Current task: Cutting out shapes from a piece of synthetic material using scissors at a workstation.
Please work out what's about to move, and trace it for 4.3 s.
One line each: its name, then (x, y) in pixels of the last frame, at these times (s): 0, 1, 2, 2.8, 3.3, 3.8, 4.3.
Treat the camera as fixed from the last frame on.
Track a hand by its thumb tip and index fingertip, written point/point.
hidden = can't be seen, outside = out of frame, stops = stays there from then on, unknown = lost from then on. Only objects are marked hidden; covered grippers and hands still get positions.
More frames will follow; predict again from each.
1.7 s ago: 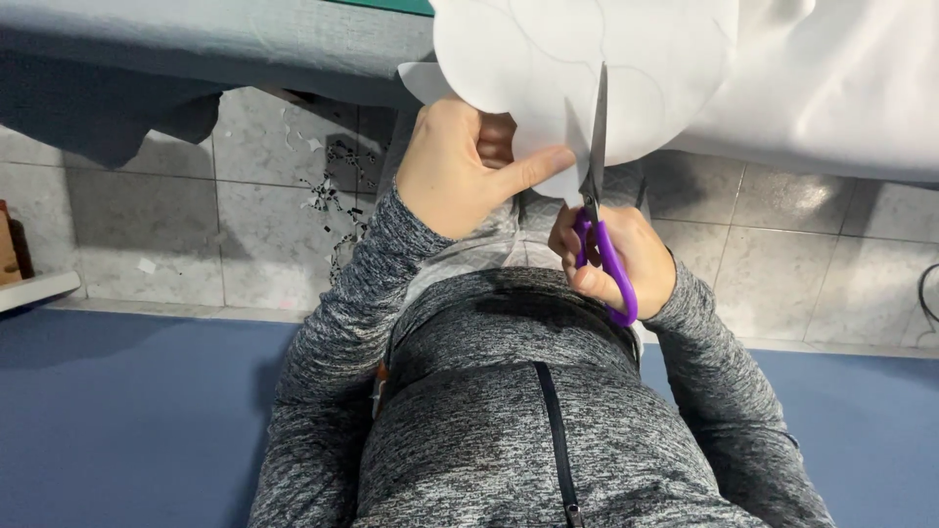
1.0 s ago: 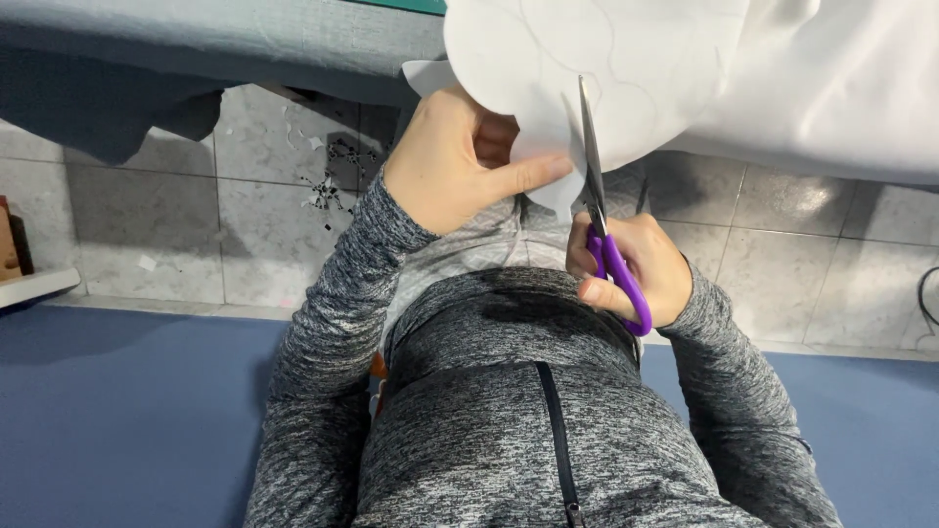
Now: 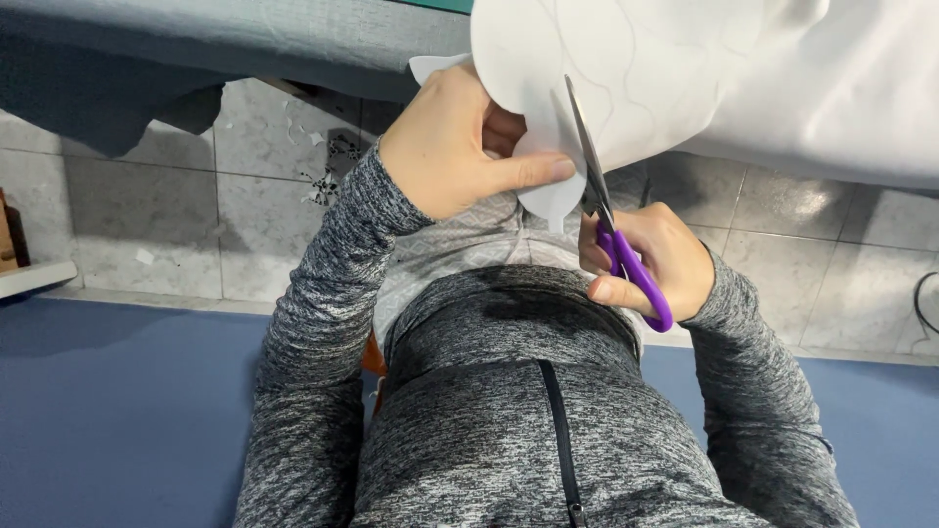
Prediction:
purple-handled scissors: (606, 217) (610, 213) (618, 203) (621, 196) (626, 200) (623, 200) (618, 198)
white fabric piece with traced shapes: (609, 81) (617, 84) (631, 83) (640, 84) stops
left hand: (566, 171)/(548, 112) (564, 170)/(553, 92) (562, 154)/(567, 54) (566, 150)/(577, 14) (568, 153)/(580, 23) (572, 163)/(588, 26) (567, 162)/(573, 27)
right hand: (588, 297)/(617, 266) (603, 299)/(630, 259) (608, 289)/(631, 245) (615, 290)/(637, 236) (611, 286)/(652, 239) (615, 292)/(647, 235) (606, 281)/(644, 235)

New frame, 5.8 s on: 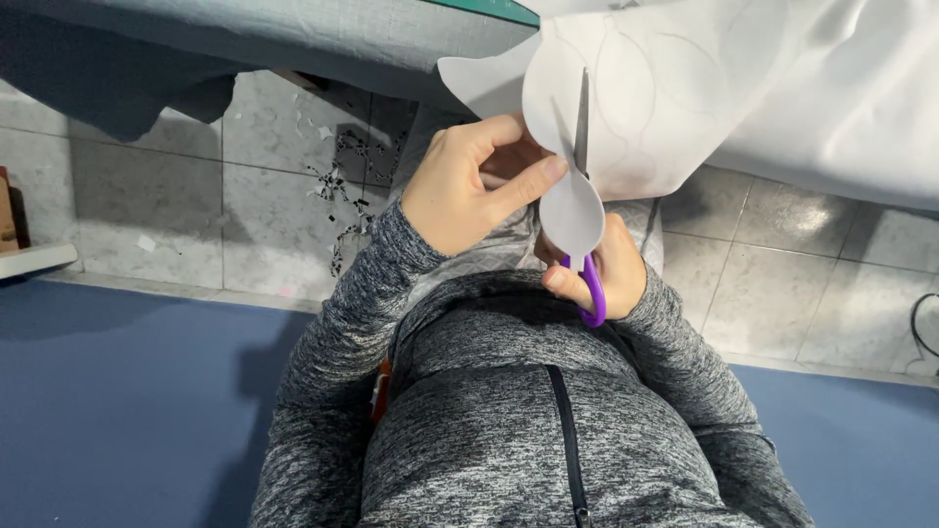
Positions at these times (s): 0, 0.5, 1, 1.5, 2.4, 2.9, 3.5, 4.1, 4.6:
purple-handled scissors: (582, 183) (592, 184) (596, 193) (611, 211) (620, 218) (616, 212) (615, 209) (619, 202) (605, 230)
white fabric piece with traced shapes: (634, 103) (645, 104) (651, 106) (661, 123) (668, 125) (665, 124) (662, 124) (671, 127) (655, 95)
left hand: (560, 167)/(555, 154) (568, 153)/(567, 127) (577, 134)/(579, 114) (598, 158)/(600, 130) (605, 162)/(602, 150) (607, 156)/(611, 139) (600, 156)/(606, 139) (600, 124)/(612, 97) (590, 97)/(598, 61)
right hand: (546, 280)/(563, 265) (550, 280)/(564, 253) (557, 275)/(567, 258) (579, 285)/(559, 254) (588, 283)/(569, 268) (587, 278)/(570, 266) (588, 276)/(577, 269) (591, 291)/(574, 263) (614, 320)/(564, 294)

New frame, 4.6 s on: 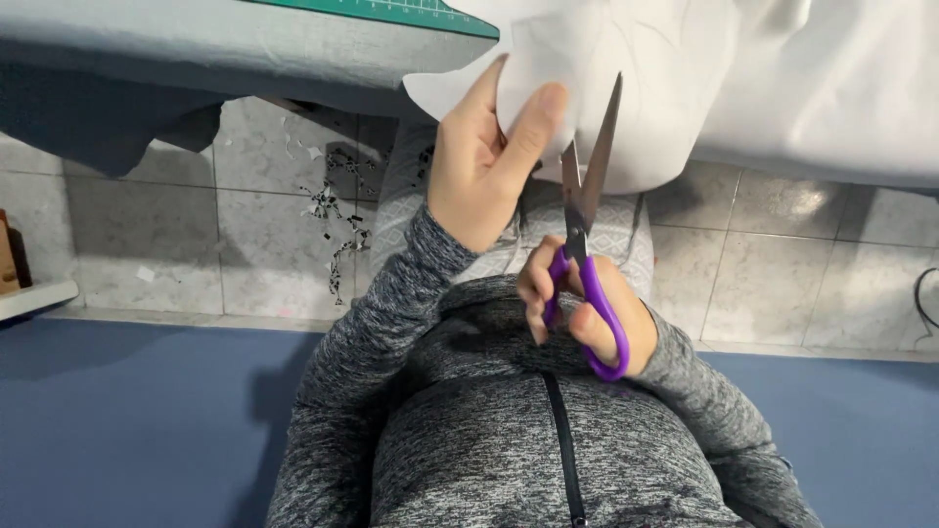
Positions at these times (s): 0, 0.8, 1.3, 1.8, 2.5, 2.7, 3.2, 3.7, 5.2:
purple-handled scissors: (578, 235) (577, 199) (582, 200) (590, 198) (596, 196) (601, 193) (607, 189) (611, 192) (623, 179)
white fabric piece with traced shapes: (616, 100) (616, 105) (621, 113) (631, 118) (630, 118) (636, 118) (636, 116) (637, 125) (631, 138)
left hand: (551, 107)/(560, 69) (568, 123)/(572, 99) (565, 128)/(575, 99) (571, 136)/(573, 92) (568, 135)/(562, 87) (570, 132)/(561, 91) (571, 132)/(561, 93) (575, 131)/(559, 143) (579, 135)/(580, 149)
right hand: (587, 324)/(545, 299) (557, 292)/(532, 251) (562, 286)/(549, 262) (570, 290)/(564, 259) (577, 289)/(584, 264) (582, 289)/(585, 260) (590, 287)/(603, 258) (585, 292)/(611, 263) (611, 291)/(626, 241)

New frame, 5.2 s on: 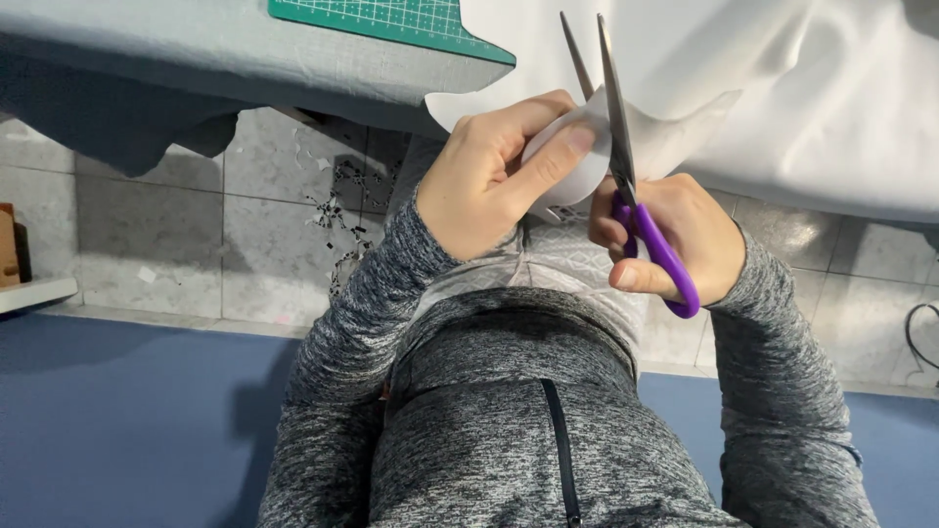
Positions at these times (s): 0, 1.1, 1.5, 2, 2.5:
purple-handled scissors: (627, 183) (632, 181) (629, 178) (604, 179) (608, 162)
white fabric piece with traced shapes: (634, 142) (637, 148) (640, 146) (632, 144) (627, 124)
left hand: (584, 138)/(585, 153) (593, 145)/(593, 157) (591, 122)/(594, 132) (586, 128)/(580, 155) (593, 98)/(591, 131)
right hand: (614, 290)/(629, 245) (605, 281)/(648, 242) (599, 279)/(638, 246) (559, 270)/(555, 246) (564, 242)/(558, 208)

